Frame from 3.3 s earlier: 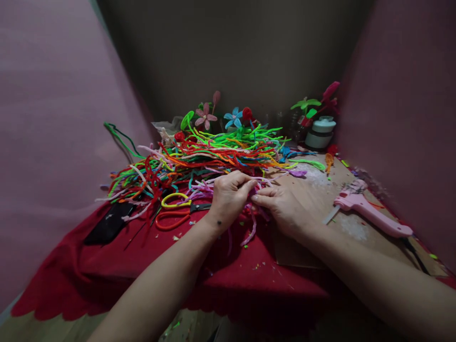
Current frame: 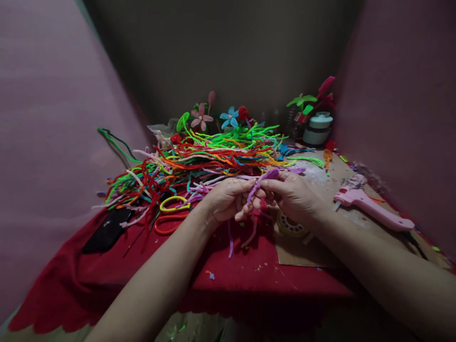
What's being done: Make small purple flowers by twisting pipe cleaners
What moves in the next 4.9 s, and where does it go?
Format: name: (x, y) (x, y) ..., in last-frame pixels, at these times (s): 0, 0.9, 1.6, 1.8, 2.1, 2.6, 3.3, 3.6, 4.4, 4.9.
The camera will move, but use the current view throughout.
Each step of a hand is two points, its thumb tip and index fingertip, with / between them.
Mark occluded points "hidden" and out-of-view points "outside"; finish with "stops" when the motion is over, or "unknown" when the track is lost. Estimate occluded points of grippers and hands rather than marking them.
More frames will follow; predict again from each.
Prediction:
purple pipe cleaner: (262, 180) (268, 177) (263, 181) (253, 166) (299, 167) (296, 172) stops
purple pipe cleaner: (229, 229) (229, 229) (229, 229) (229, 229) (229, 229) (229, 229) (222, 210) (221, 206) (221, 201) (192, 156)
left hand: (258, 183)/(264, 197) (260, 185)/(261, 193) (257, 186)/(257, 194) (251, 174)/(251, 182) (292, 169)/(290, 177) (289, 161)/(285, 170) (217, 196)/(221, 192) (217, 186)/(223, 188) (216, 194)/(221, 198) (207, 157)/(212, 163)
right hand: (261, 183)/(262, 188) (262, 183)/(262, 188) (270, 168)/(265, 185) (267, 176)/(262, 193) (251, 202)/(265, 218) (251, 201)/(263, 216) (246, 199)/(241, 196) (255, 205)/(234, 191) (242, 204)/(229, 197) (243, 200)/(234, 197)

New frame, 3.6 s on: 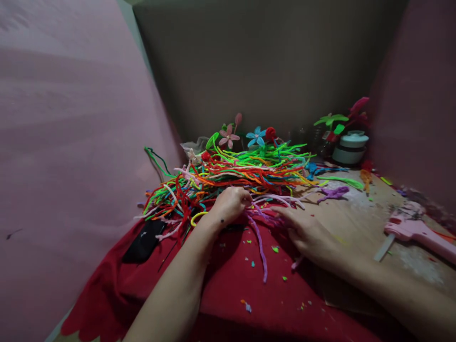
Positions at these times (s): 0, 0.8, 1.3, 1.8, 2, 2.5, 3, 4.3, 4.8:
purple pipe cleaner: (254, 226) (254, 221) (237, 178) (301, 201) (303, 209) (291, 192) (277, 191) (278, 208) (277, 198)
left hand: (248, 204)/(253, 206) (246, 212)/(251, 216) (245, 177)/(247, 182) (298, 226)/(285, 235) (300, 230)/(286, 237) (266, 194)/(263, 203) (244, 175)/(239, 179) (259, 185)/(259, 184) (254, 181)/(255, 184)
right hand: (290, 228)/(267, 210) (275, 225)/(261, 216) (277, 221)/(267, 216) (300, 179)/(302, 182) (314, 171)/(313, 173) (336, 165)/(337, 161) (319, 170)/(314, 170) (305, 185)/(301, 186) (308, 181)/(305, 182)

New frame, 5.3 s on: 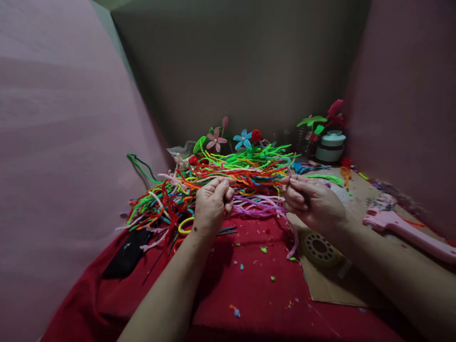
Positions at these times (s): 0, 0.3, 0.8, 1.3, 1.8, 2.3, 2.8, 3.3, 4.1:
purple pipe cleaner: (256, 198) (257, 199) (261, 197) (262, 240) (259, 242) (257, 213) (252, 201) (246, 206) (259, 195)
left hand: (232, 181)/(234, 181) (231, 183)/(232, 184) (232, 178)/(234, 177) (266, 197)/(271, 197) (270, 201)/(274, 204) (248, 185)/(248, 187) (232, 181)/(234, 183) (220, 175)/(225, 176) (270, 209)/(271, 207)
right hand: (290, 182)/(286, 183) (290, 181)/(287, 180) (297, 171)/(291, 167) (273, 203)/(263, 182) (268, 213)/(257, 188) (257, 215)/(263, 228) (265, 208)/(261, 213) (260, 212)/(264, 219) (262, 211)/(268, 225)

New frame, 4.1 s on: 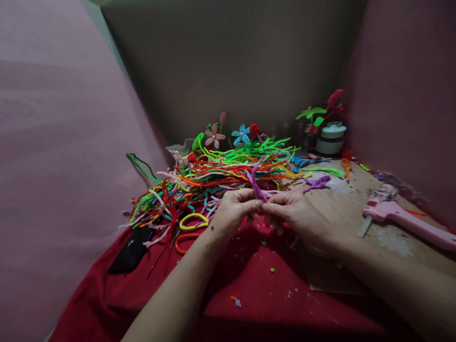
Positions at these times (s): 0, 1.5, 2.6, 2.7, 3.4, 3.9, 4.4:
purple pipe cleaner: (257, 189) (253, 188) (259, 195) (259, 197) (261, 191) (262, 197) (262, 200)
left hand: (268, 203)/(269, 201) (263, 196)/(262, 200) (265, 197)/(262, 203) (264, 197)/(261, 203) (261, 199)/(266, 201) (262, 209)/(261, 213) (263, 200)/(260, 197)
right hand: (260, 205)/(267, 218) (260, 211)/(265, 214) (261, 209)/(264, 213) (261, 209)/(262, 213) (265, 206)/(268, 212) (267, 210)/(270, 220) (271, 201)/(270, 211)

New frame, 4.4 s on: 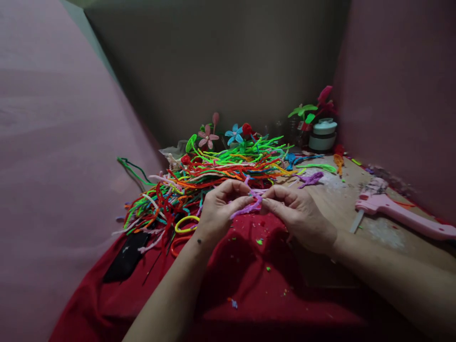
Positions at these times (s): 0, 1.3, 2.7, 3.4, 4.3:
purple pipe cleaner: (254, 199) (257, 198) (256, 209) (257, 205) (253, 208)
left hand: (256, 199)/(253, 197) (249, 201)/(249, 206) (255, 200)/(252, 209) (259, 200)/(254, 207) (254, 198)/(249, 205)
right hand: (264, 201)/(263, 210) (258, 207)/(257, 215) (255, 211)/(258, 223) (253, 215)/(258, 227) (247, 218)/(249, 227)

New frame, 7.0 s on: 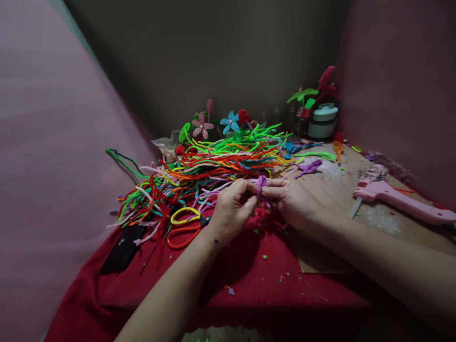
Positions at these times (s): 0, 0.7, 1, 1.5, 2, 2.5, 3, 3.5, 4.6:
left hand: (257, 197)/(259, 196) (266, 200)/(258, 195) (265, 202)/(260, 190) (255, 214)/(261, 208) (264, 202)/(263, 199) (268, 210)/(265, 206) (259, 190)/(256, 196) (258, 192)/(252, 192) (257, 196)/(253, 194)
right hand: (257, 192)/(256, 191) (257, 189)/(260, 188) (258, 189)/(260, 189) (257, 185)/(260, 188) (258, 183)/(264, 188) (259, 186)/(265, 190) (258, 193)/(259, 191) (257, 185)/(264, 185) (259, 190)/(257, 196)

